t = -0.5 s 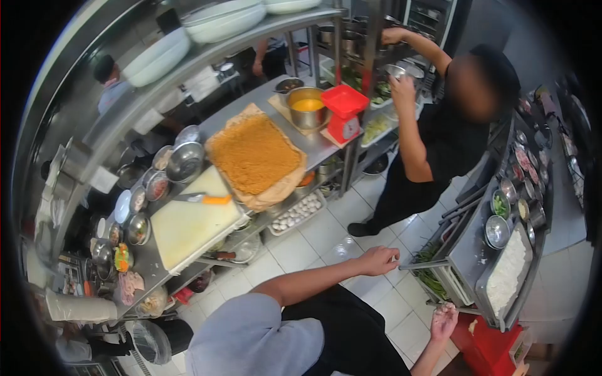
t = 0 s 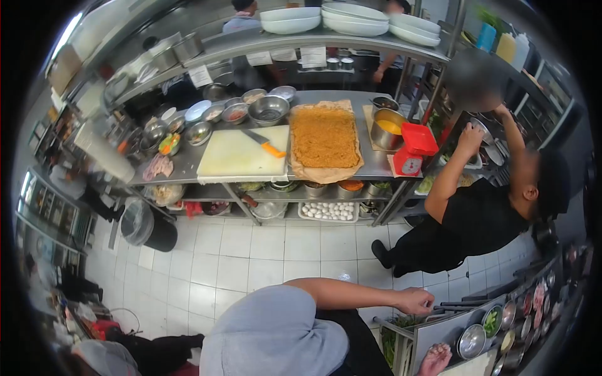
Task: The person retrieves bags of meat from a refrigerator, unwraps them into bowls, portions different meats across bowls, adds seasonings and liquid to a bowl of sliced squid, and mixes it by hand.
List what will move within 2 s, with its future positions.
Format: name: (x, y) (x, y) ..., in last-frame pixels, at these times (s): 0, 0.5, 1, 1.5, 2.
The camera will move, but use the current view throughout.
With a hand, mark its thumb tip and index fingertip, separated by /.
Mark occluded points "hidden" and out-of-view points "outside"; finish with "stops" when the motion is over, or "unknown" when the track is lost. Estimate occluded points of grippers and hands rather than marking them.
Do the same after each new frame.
left hand: (426, 310)/(424, 306) (447, 301)/(444, 297) (476, 304)/(473, 302) (454, 278)/(454, 275) (481, 274)/(477, 272)
right hand: (449, 349)/(445, 346) (469, 338)/(466, 335) (470, 357)/(469, 355) (505, 341)/(506, 338) (513, 351)/(515, 348)

